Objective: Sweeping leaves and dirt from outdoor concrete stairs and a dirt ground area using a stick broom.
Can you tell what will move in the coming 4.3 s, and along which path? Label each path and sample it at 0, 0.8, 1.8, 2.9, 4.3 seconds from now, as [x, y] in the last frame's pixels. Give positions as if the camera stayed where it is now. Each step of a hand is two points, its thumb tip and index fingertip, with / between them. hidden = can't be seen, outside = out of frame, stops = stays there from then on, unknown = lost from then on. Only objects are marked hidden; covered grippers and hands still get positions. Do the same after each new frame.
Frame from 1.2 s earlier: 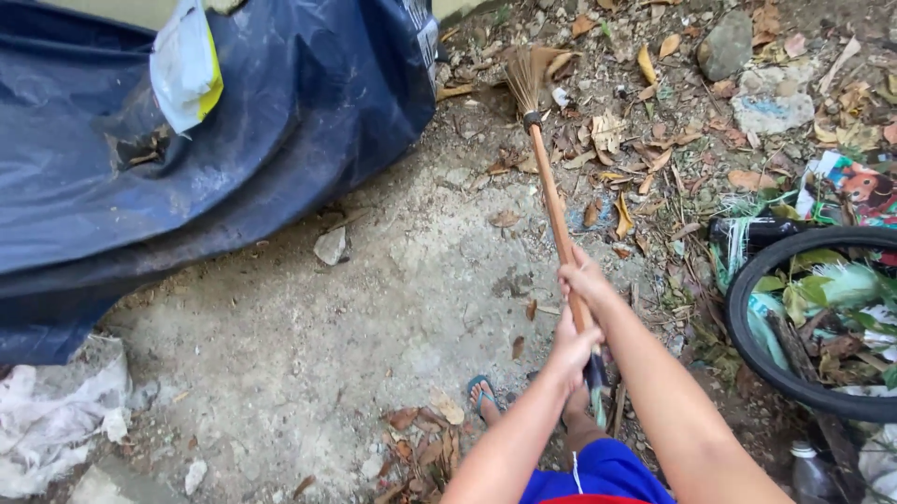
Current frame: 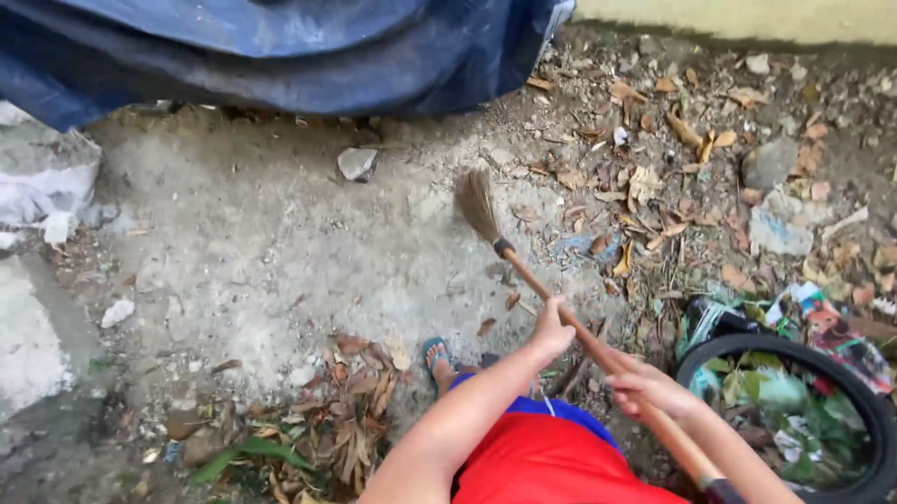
stick broom with wooden handle: [540, 290] [524, 302] [330, 274] [247, 246] [148, 315]
left hand: [571, 328]/[570, 304] [554, 335]/[546, 323] [392, 263]/[395, 269] [286, 170]/[294, 171] [169, 231]/[174, 228]
right hand: [609, 382]/[599, 348] [550, 373]/[552, 370] [454, 292]/[435, 270] [288, 123]/[262, 152] [150, 189]/[130, 229]

